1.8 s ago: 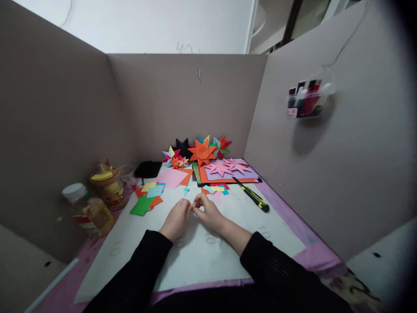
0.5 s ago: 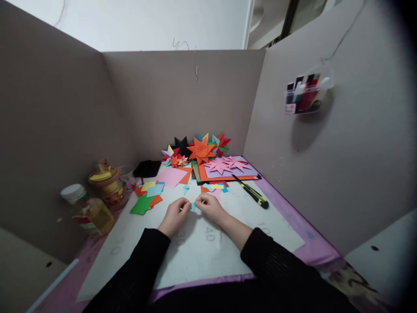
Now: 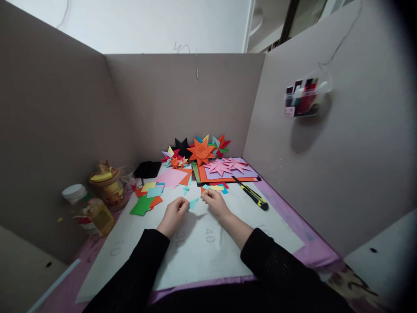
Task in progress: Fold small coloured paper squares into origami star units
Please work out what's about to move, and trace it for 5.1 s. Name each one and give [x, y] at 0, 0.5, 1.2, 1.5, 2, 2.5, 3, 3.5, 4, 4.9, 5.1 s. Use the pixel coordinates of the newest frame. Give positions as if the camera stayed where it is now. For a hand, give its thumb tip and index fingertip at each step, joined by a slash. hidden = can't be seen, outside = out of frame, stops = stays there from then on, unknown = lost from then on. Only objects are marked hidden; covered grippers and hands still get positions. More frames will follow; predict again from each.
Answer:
right hand: [202, 195]/[203, 199] [197, 202]/[196, 197] [201, 201]/[197, 198] [199, 202]/[195, 200] [198, 199]/[201, 203] [200, 201]/[200, 198] [198, 204]/[199, 200] [199, 202]/[201, 198] [196, 205]/[197, 199] [197, 207]/[199, 209] [198, 207]/[198, 208]

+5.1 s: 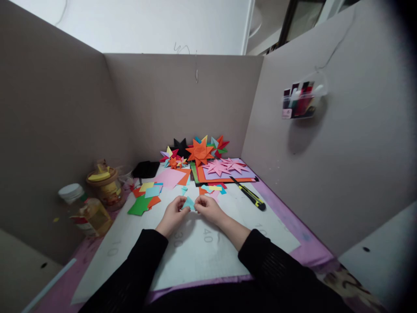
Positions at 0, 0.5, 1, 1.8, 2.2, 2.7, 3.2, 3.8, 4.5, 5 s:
right hand: [196, 207]/[197, 208] [194, 207]/[195, 207] [193, 207]/[196, 206] [196, 201]/[194, 199] [194, 203]/[197, 199] [195, 202]/[199, 201] [197, 205]/[200, 201] [194, 203]/[195, 202] stops

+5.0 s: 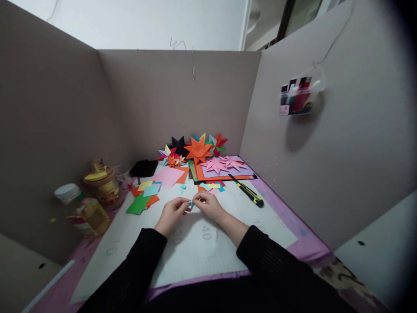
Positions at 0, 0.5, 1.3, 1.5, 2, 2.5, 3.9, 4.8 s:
right hand: [194, 201]/[193, 203] [194, 203]/[194, 203] [191, 207]/[191, 203] [192, 203]/[191, 202] [194, 201]/[192, 199] [194, 202]/[190, 203] [191, 202]/[193, 193] [194, 197]/[194, 191]

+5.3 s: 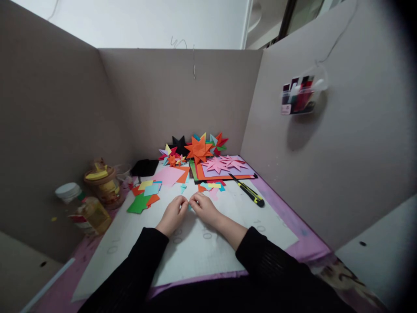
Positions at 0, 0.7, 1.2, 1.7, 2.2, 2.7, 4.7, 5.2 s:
light blue folded paper unit: [190, 207] [188, 205] [188, 206] [189, 209] [186, 206] [188, 214] [189, 187] [189, 187]
left hand: [187, 202]/[187, 207] [187, 202]/[190, 199] [180, 197]/[180, 193] [189, 201]/[187, 207] [185, 199]/[183, 205] [187, 202]/[185, 210] [154, 193]/[146, 193] [148, 193]/[147, 195]

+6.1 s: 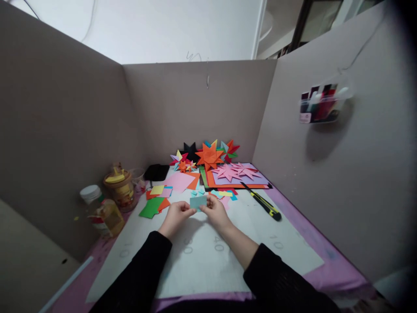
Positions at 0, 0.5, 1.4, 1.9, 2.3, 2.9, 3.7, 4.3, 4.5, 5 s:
light blue paper square: [198, 202] [198, 205] [186, 202] [193, 205] [197, 206] [200, 206] [201, 208] stops
left hand: [196, 210]/[189, 214] [194, 207]/[193, 211] [185, 201]/[177, 206] [192, 207]/[190, 206] [194, 209]/[193, 208] [197, 208]/[194, 212] [197, 208]/[192, 213] [195, 207]/[190, 203] [194, 207]/[190, 204] [194, 212]/[197, 210]

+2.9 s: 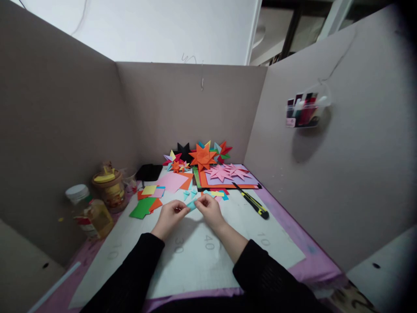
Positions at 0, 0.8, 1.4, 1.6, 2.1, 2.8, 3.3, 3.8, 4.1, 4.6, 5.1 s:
left hand: [189, 208]/[186, 211] [189, 208]/[184, 212] [187, 207]/[183, 203] [186, 207]/[182, 204] [186, 212]/[188, 210] [188, 210]/[185, 205] [186, 213]/[184, 208] [183, 205]/[179, 201] [183, 206]/[181, 201] [187, 210]/[185, 204] [188, 211]/[185, 206]
right hand: [196, 202]/[198, 204] [196, 202]/[200, 201] [197, 202]/[197, 204] [197, 202]/[197, 204] [197, 204]/[194, 206] [189, 209]/[192, 210] [198, 199]/[198, 199] [195, 203]/[197, 206] [195, 203]/[197, 206] [189, 210]/[190, 207] [190, 208]/[190, 210]

